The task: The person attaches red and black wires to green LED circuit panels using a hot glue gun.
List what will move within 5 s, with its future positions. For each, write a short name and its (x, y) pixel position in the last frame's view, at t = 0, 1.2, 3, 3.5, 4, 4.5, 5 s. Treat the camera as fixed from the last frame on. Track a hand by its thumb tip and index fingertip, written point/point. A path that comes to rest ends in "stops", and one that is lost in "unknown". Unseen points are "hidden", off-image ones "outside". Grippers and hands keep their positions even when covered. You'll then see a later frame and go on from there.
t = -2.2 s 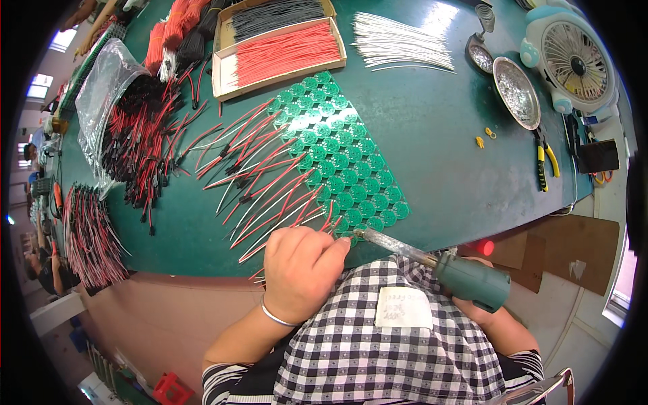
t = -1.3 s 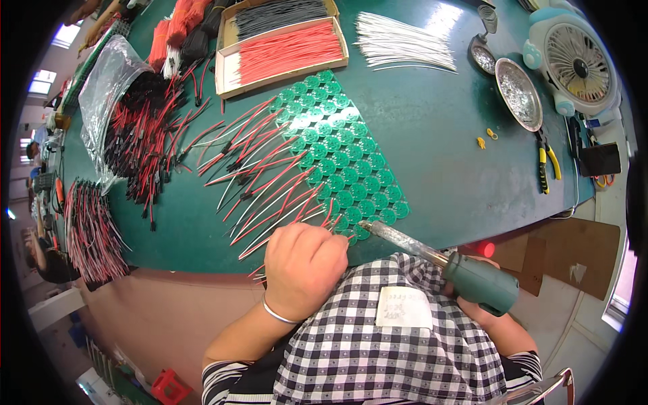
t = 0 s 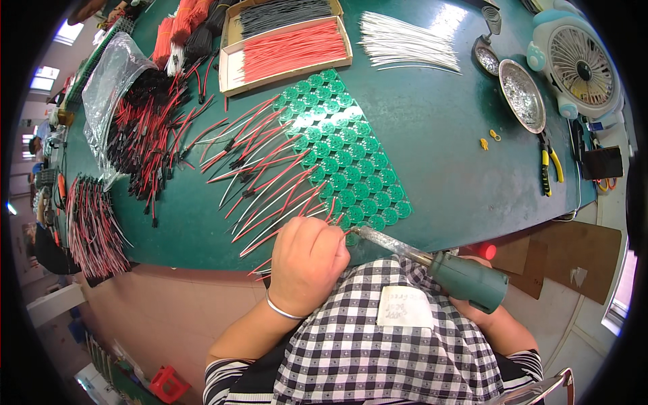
green soldering gun: (453, 272) (513, 204) (461, 65) (535, 80) (585, 102) (454, 106) (419, 141)
left hand: (331, 238)/(336, 237) (295, 66)/(297, 61) (428, 195)/(425, 187) (336, 103)/(340, 97) (252, 148)/(260, 142) (274, 133)/(277, 126) (273, 130)/(279, 122)
right hand: (448, 293)/(439, 278) (498, 238)/(496, 196) (457, 123)/(450, 72) unknown

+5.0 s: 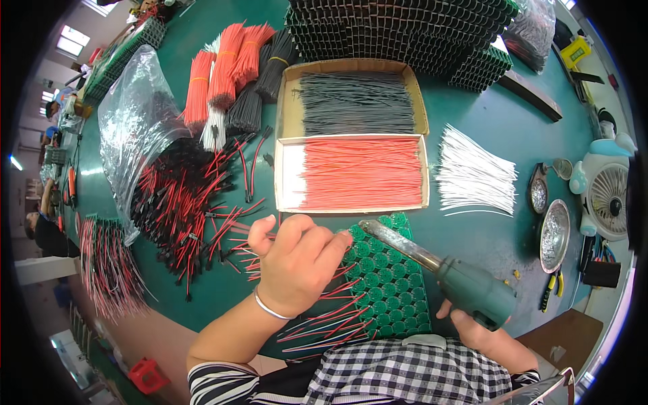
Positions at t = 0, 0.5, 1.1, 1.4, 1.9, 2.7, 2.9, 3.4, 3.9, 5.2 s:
green soldering gun: (461, 280) (446, 281) (461, 281) (465, 281) (452, 291) (466, 290) (469, 293) (457, 304) (448, 305) (449, 313)
small bunch of red wires: (342, 232) (346, 233) (342, 232) (343, 234) (349, 247) (348, 246) (348, 247) (354, 261) (355, 261) (358, 276)
left hand: (335, 246)/(343, 239) (334, 245)/(341, 239) (333, 243)/(342, 239) (334, 246)/(340, 240) (338, 258)/(346, 252) (338, 257)/(347, 252) (337, 255)/(347, 251) (344, 271)/(350, 269) (345, 269)/(351, 266) (349, 283)/(356, 281)
right hand: (446, 312)/(442, 296) (436, 308)/(430, 291) (445, 308)/(439, 292) (452, 310)/(449, 295) (442, 319)/(438, 305) (452, 318)/(448, 299) (456, 320)/(453, 299) (444, 333)/(441, 314) (451, 324)/(441, 314) (451, 335)/(441, 322)

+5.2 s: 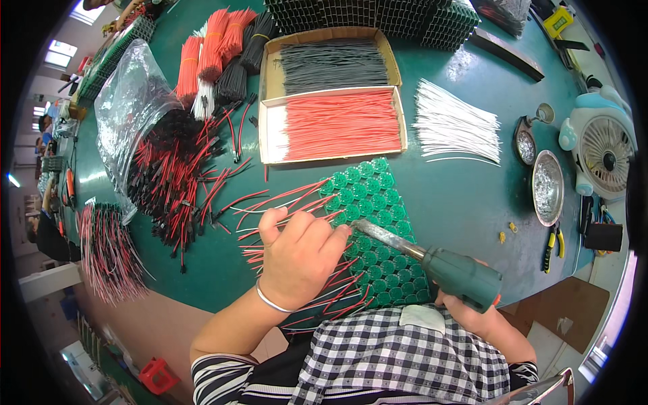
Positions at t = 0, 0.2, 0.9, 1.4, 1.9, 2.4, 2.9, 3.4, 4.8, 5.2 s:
green soldering gun: (446, 269) (448, 270) (453, 279) (447, 281) (467, 283) (451, 290) (462, 288) (459, 299) (460, 307) (451, 309)
small bunch of red wires: (345, 228) (345, 228) (349, 240) (349, 240) (350, 240) (355, 252) (354, 253) (360, 266) (367, 278) (366, 277)
left hand: (337, 237)/(343, 233) (336, 237)/(343, 233) (339, 251)/(347, 247) (339, 251)/(349, 246) (340, 250)/(349, 245) (345, 263)/(354, 258) (343, 264)/(353, 258) (350, 273)/(355, 273) (353, 285)/(362, 284) (355, 285)/(360, 284)
right hand: (451, 293)/(438, 278) (445, 295)/(437, 281) (446, 310)/(441, 292) (446, 306)/(440, 290) (454, 308)/(449, 295) (442, 319)/(441, 298) (447, 317)/(443, 303) (445, 327)/(442, 313) (447, 332)/(444, 318) (441, 337)/(439, 317)

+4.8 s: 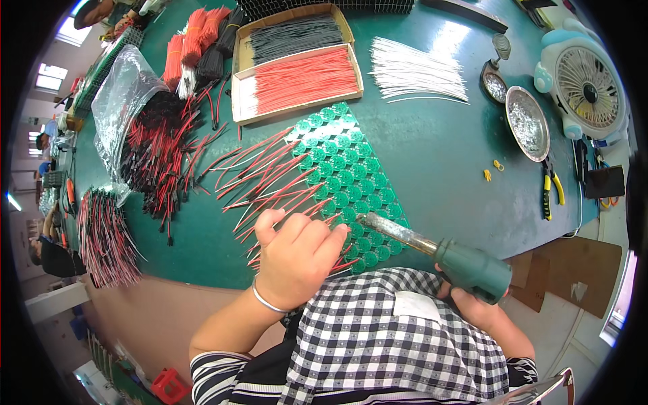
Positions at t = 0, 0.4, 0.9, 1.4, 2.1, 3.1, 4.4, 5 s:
green soldering gun: (457, 260) (446, 264) (463, 261) (463, 269) (450, 274) (466, 284) (560, 217) (574, 186)
small bunch of red wires: (343, 227) (343, 228) (342, 227) (343, 233) (349, 242) (355, 258) hidden hidden
left hand: (330, 237)/(338, 233) (333, 237)/(338, 234) (332, 237)/(338, 234) (332, 246)/(342, 239) (333, 252)/(346, 247) (343, 259)/(348, 261) (338, 258)/(342, 260) (300, 64)/(301, 61)
right hand: (446, 292)/(440, 274) (440, 299)/(435, 275) (450, 289)/(443, 273) (453, 297)/(445, 279) (452, 302)/(440, 279) (458, 312)/(450, 283) (538, 244)/(543, 217) (557, 207)/(566, 187)

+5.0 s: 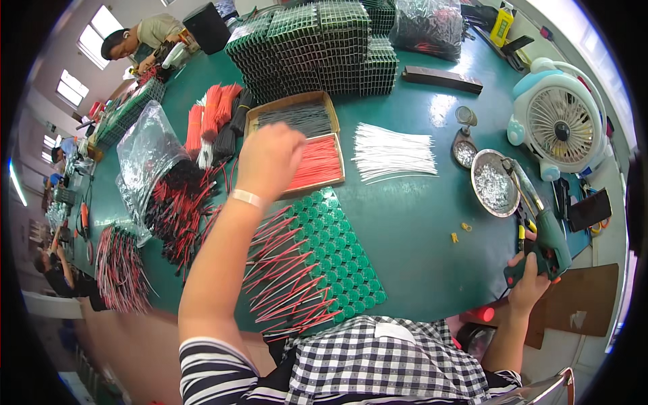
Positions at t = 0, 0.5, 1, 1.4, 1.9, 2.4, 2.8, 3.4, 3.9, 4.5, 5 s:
green soldering gun: (547, 231) (538, 230) (533, 226) (532, 223) (425, 222) (393, 228) (450, 183) (395, 238) (394, 243) (419, 236) (408, 248)
small bunch of black wires: hidden hidden (322, 125) (322, 120) (346, 268) (324, 256) (311, 236) (296, 211) (295, 212) (294, 211) (298, 219)
left hand: (300, 152)/(301, 149) (320, 127)/(320, 123) (316, 127)/(314, 126) (317, 126)/(314, 126) (341, 271)/(343, 273) (317, 258)/(324, 254) (268, 223)/(276, 215) (291, 223)/(294, 215) (289, 222)/(293, 214) (289, 221)/(293, 215) (291, 229)/(297, 224)
right hand: (530, 254)/(539, 234) (523, 253)/(532, 232) (517, 253)/(525, 232) (518, 251)/(523, 230) (423, 266)/(415, 218) (394, 268)/(384, 222) (458, 212)/(446, 187) (389, 263)/(383, 244) (389, 277)/(381, 259) (405, 271)/(400, 245) (403, 274)/(393, 256)

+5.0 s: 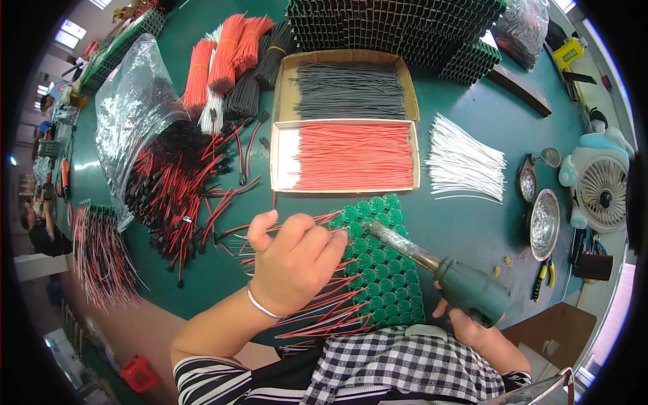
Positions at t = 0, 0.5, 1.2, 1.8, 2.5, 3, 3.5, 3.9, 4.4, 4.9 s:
green soldering gun: (458, 280) (445, 281) (461, 276) (452, 291) (443, 291) (462, 292) (451, 305) (444, 303) (459, 304) (449, 315)
small bunch of black wires: (341, 230) (341, 230) (340, 230) (345, 243) (347, 244) (345, 244) (348, 259) (350, 259) (349, 259) (353, 273)
left hand: (330, 242)/(338, 236) (331, 243)/(339, 236) (330, 242)/(338, 235) (333, 255)/(341, 249) (337, 255)/(344, 250) (334, 253)/(343, 250) (339, 268)/(346, 268) (340, 269)/(347, 267) (338, 268)/(346, 266) (340, 283)/(351, 280)
right hand: (447, 308)/(441, 287) (436, 312)/(431, 294) (442, 310)/(438, 292) (446, 317)/(438, 302) (435, 323)/(431, 307) (450, 320)/(446, 298) (441, 328)/(436, 316) (438, 328)/(432, 314) (444, 327)/(440, 315) (442, 338)/(437, 327)

